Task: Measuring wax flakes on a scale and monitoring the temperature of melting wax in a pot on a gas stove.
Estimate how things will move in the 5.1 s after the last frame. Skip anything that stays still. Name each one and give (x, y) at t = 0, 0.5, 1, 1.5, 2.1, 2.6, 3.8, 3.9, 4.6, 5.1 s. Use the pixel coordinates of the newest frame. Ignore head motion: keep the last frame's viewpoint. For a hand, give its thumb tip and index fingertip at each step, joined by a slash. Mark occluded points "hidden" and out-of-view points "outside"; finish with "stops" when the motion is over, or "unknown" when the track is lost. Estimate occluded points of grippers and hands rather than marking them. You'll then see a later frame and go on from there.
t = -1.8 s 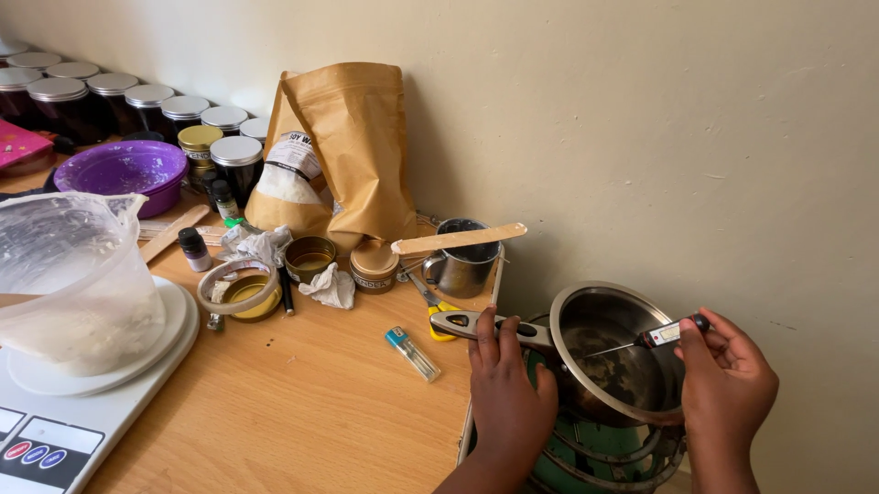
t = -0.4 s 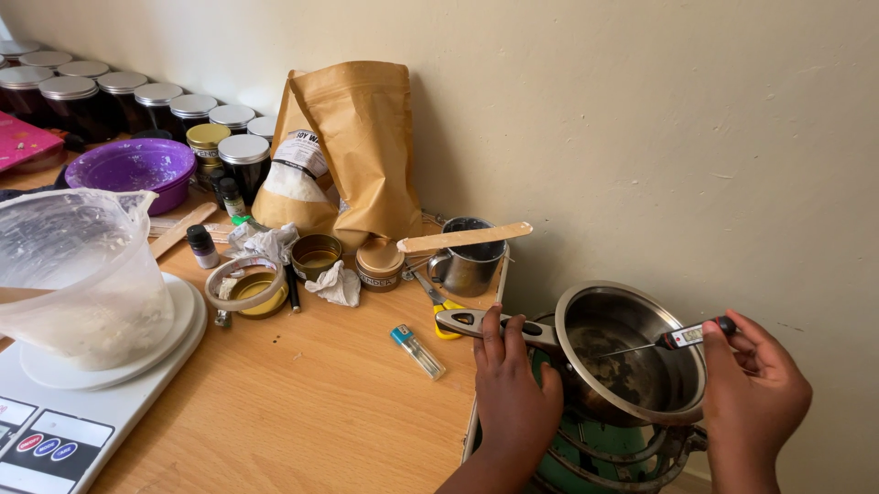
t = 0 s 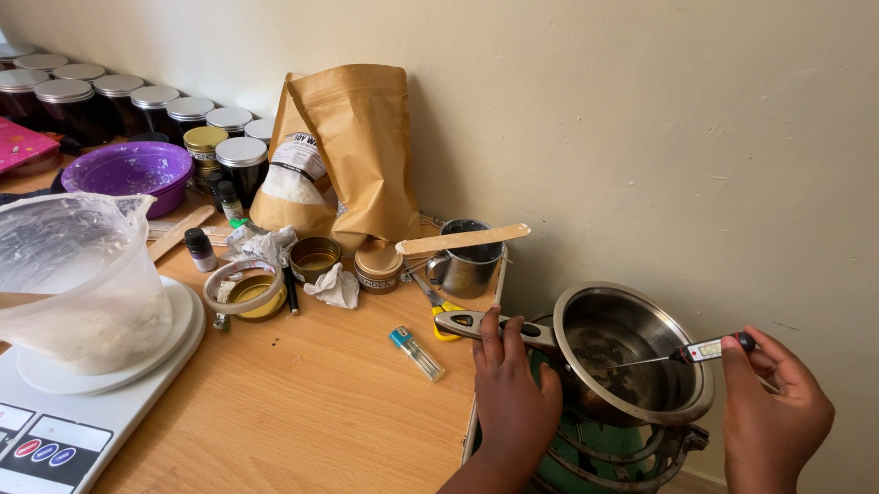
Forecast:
right hand: (731, 339)/(746, 328) (718, 337)/(735, 327) stops

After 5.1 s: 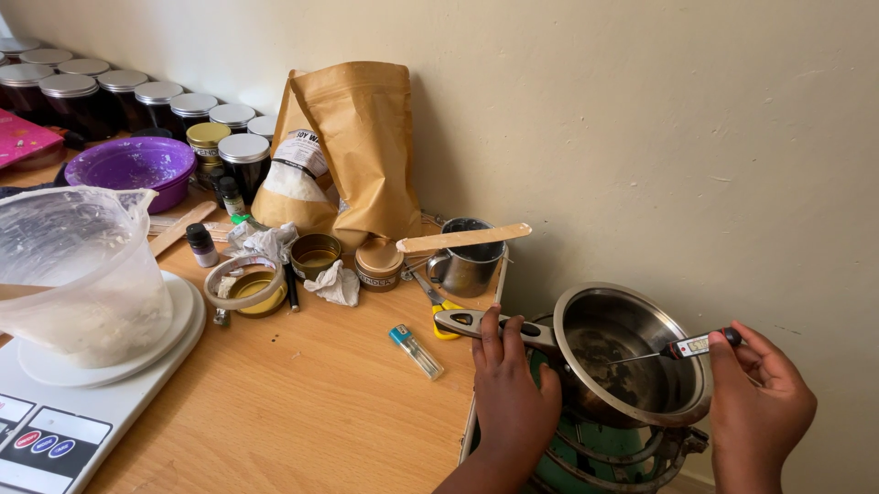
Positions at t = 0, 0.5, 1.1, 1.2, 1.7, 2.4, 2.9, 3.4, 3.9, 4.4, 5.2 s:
digital probe thermometer: (684, 347) (682, 346) (698, 342) (708, 330) (645, 314) (674, 320) (673, 316) (699, 332) (684, 341) (662, 344) (656, 342)
right hand: (716, 335)/(734, 324) (716, 335)/(733, 323) (738, 335)/(760, 327) (757, 336)/(777, 336) (695, 326)/(713, 326) (726, 331)/(741, 321) (720, 331)/(742, 329) (753, 343)/(771, 333) (727, 337)/(747, 327) (699, 334)/(712, 321) (692, 331)/(706, 319)

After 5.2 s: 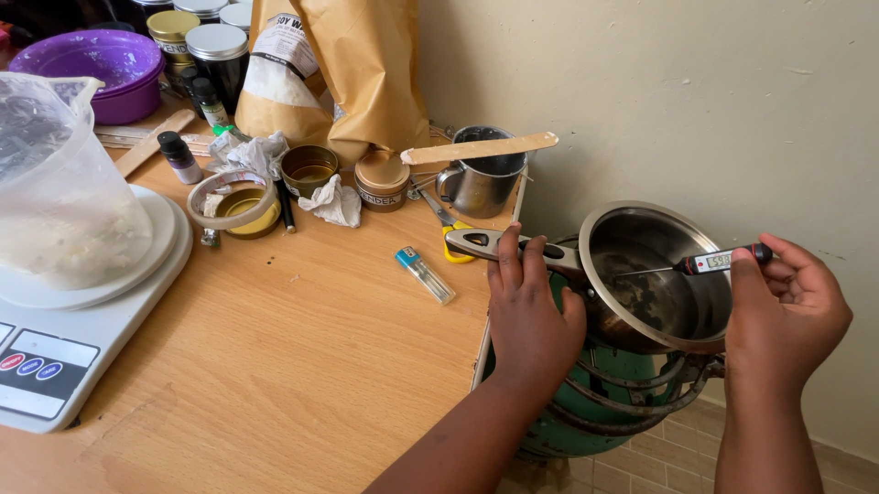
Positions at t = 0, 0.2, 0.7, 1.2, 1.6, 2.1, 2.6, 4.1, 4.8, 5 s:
digital probe thermometer: (698, 263) (706, 267) (730, 274) (725, 273) (720, 271) (713, 272) stops
steel saucepan with handle: (654, 280) (654, 280) (657, 279) (657, 279) (657, 280) (654, 276) (654, 279) (659, 299) (653, 287) (652, 287)
left hand: (562, 294)/(543, 243) (562, 294)/(543, 243) (563, 294)/(543, 243) (533, 258)/(498, 269) (526, 232)/(508, 225) (493, 212)/(512, 240) (463, 216)/(511, 241) (471, 221)/(511, 249) (464, 222)/(502, 246) (469, 222)/(502, 245)
right hand: (743, 251)/(762, 237) (754, 251)/(775, 235) (779, 259)/(801, 242) (772, 260)/(795, 242) (770, 255)/(792, 241) (760, 256)/(781, 239) stops

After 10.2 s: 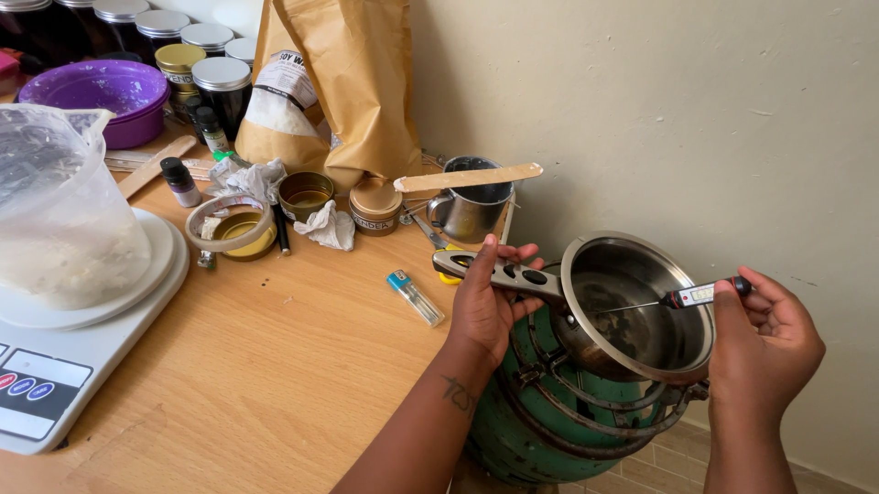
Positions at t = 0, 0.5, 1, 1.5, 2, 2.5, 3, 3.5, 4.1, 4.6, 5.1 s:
digital probe thermometer: (684, 298) (697, 291) (751, 287) (698, 251) (632, 254) (621, 262) (625, 262) (745, 276) (721, 297) (716, 304) (706, 301)
right hand: (725, 283)/(741, 269) (744, 281)/(767, 267) (804, 298)/(816, 294) (727, 286)/(728, 288) (670, 283)/(673, 287) (679, 282)/(687, 290) (691, 283)/(702, 272) (815, 283)/(830, 277) (772, 288)/(788, 281) (764, 292)/(776, 284) (753, 288)/(765, 280)

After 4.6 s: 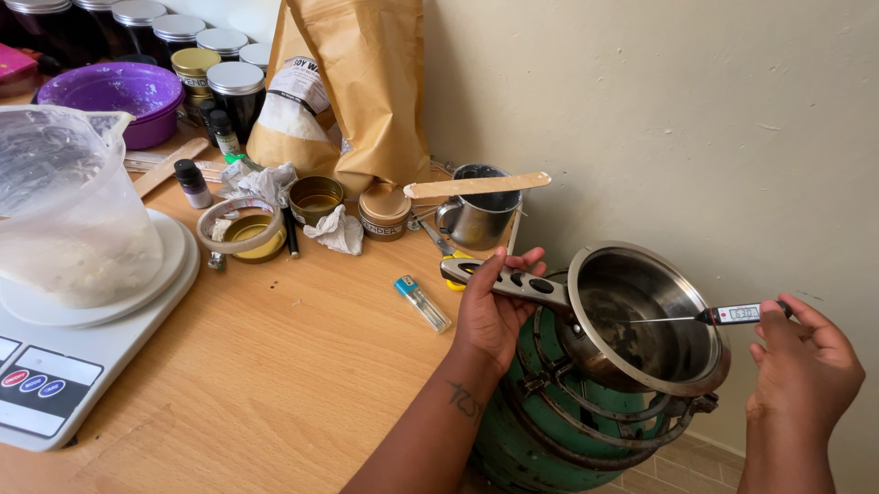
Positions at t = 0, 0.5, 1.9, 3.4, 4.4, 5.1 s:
digital probe thermometer: (721, 316) (712, 312) (683, 306) (696, 281) (691, 272) (685, 273)
right hand: (770, 305)/(782, 297) (758, 300)/(771, 293) (720, 289)/(741, 271) (726, 251)/(740, 241) (723, 242)/(735, 234) (714, 239)/(726, 231)

